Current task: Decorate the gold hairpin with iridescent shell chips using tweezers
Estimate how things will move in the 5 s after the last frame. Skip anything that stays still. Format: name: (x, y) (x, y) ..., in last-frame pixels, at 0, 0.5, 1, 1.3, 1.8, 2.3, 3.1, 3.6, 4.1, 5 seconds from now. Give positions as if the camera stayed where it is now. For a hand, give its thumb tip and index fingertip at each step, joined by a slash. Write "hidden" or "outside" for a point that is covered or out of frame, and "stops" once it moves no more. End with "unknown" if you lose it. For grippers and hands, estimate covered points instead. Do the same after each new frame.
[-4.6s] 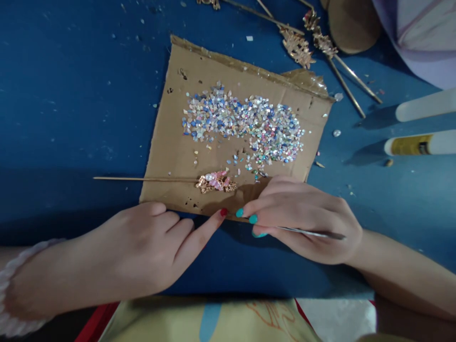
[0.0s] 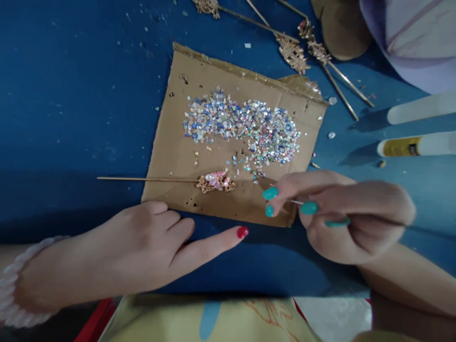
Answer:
metal tweezers: (335, 213) (281, 278) (284, 272) (283, 267) (281, 265) (282, 261) (282, 259) (289, 262) (359, 172) (349, 158)
left hand: (175, 232)/(241, 234) (189, 238)/(248, 256) (185, 232)/(242, 247) (181, 230)/(247, 248) (178, 226)/(245, 243) (175, 223)/(240, 239) (176, 226)/(245, 242) (181, 232)/(243, 248) (161, 185)/(170, 188) (172, 175)/(183, 173)
right hand: (288, 229)/(288, 229) (250, 259)/(251, 259) (254, 248)/(252, 257) (253, 242)/(251, 251) (253, 243)/(251, 253) (255, 238)/(251, 252) (252, 239)/(254, 252) (258, 237)/(259, 254) (321, 156)/(311, 156) (305, 141)/(317, 135)

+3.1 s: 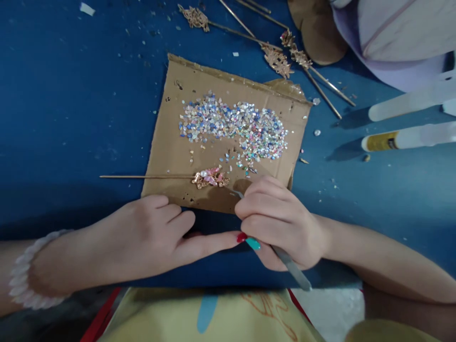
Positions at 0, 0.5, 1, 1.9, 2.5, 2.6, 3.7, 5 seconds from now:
metal tweezers: (274, 247) (280, 248) (337, 162) (330, 151) (319, 143) (318, 140) (318, 135) (319, 139)
left hand: (176, 222)/(240, 234) (180, 228)/(239, 240) (160, 182)/(168, 185) (170, 172)/(181, 172) (170, 174)/(184, 173) (169, 174)/(185, 173) (162, 175)/(182, 173) (165, 174)/(182, 174)
right hand: (246, 229)/(248, 243) (251, 227)/(253, 244) (305, 150)/(296, 151) (291, 138)/(301, 132) (288, 136)/(291, 137) (288, 135)/(292, 133) (288, 130)/(289, 133) (289, 133)/(285, 138)

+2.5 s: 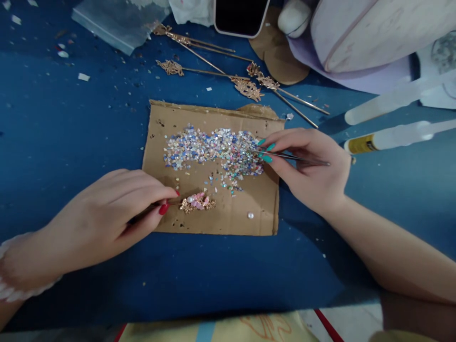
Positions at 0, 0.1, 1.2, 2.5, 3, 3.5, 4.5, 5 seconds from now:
metal tweezers: (291, 158) (291, 155) (289, 150) (290, 154) (290, 155) (290, 157) (294, 136) (283, 146)
gold hairpin with pink shell decoration: (180, 201) (180, 201) (180, 204) (181, 204) (180, 205) (181, 206) (181, 208) (180, 211)
right hand: (264, 153)/(265, 155) (265, 152)/(266, 150) (262, 149)/(263, 152) (264, 150)/(260, 156) (260, 151)/(261, 158) (265, 154)/(262, 160) (269, 136)/(270, 137) (254, 148)/(257, 150)

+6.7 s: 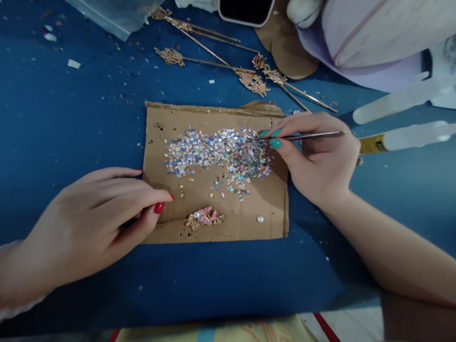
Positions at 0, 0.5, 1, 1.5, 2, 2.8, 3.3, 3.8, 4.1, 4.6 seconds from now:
metal tweezers: (299, 137) (303, 137) (299, 196) (284, 216) (279, 215) (272, 207) (275, 206) (276, 210) (277, 210) (278, 198)
left hand: (153, 201)/(167, 201) (153, 202)/(168, 199) (165, 227)/(172, 222) (161, 224)/(174, 220) (162, 221)/(173, 217) (163, 219)/(175, 212) (161, 218)/(174, 212) (162, 220)/(174, 210) (164, 218)/(173, 210) (165, 216)/(171, 211)
right hand: (271, 137)/(270, 140) (272, 139)/(272, 139) (266, 194)/(264, 206) (257, 211)/(253, 223) (251, 207)/(248, 222) (247, 207)/(246, 211) (251, 203)/(245, 214) (252, 205)/(245, 217) (252, 205)/(246, 216) (250, 196)/(249, 201)

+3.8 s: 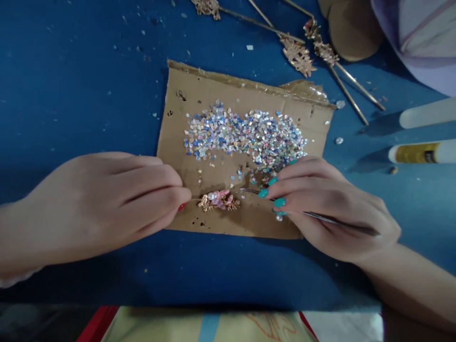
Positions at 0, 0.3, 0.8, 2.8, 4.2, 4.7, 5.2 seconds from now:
metal tweezers: (311, 214) (311, 214) (315, 200) (308, 239) (302, 245) stops
right hand: (278, 203)/(272, 216) (277, 202)/(273, 215) (275, 192)/(278, 199) (270, 221)/(264, 232) (268, 234)/(258, 232) unknown

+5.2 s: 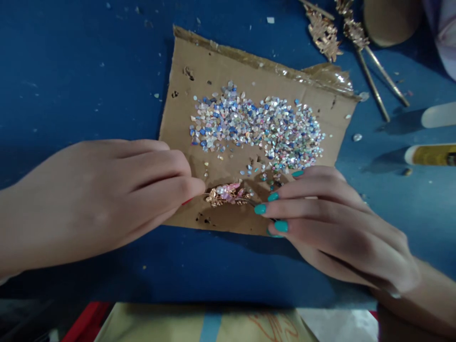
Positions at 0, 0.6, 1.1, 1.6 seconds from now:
metal tweezers: (319, 246) (336, 229) (330, 228) (329, 240)
right hand: (278, 236)/(272, 234) (291, 216)/(286, 225) (283, 215)/(286, 226) (278, 219)/(288, 234)

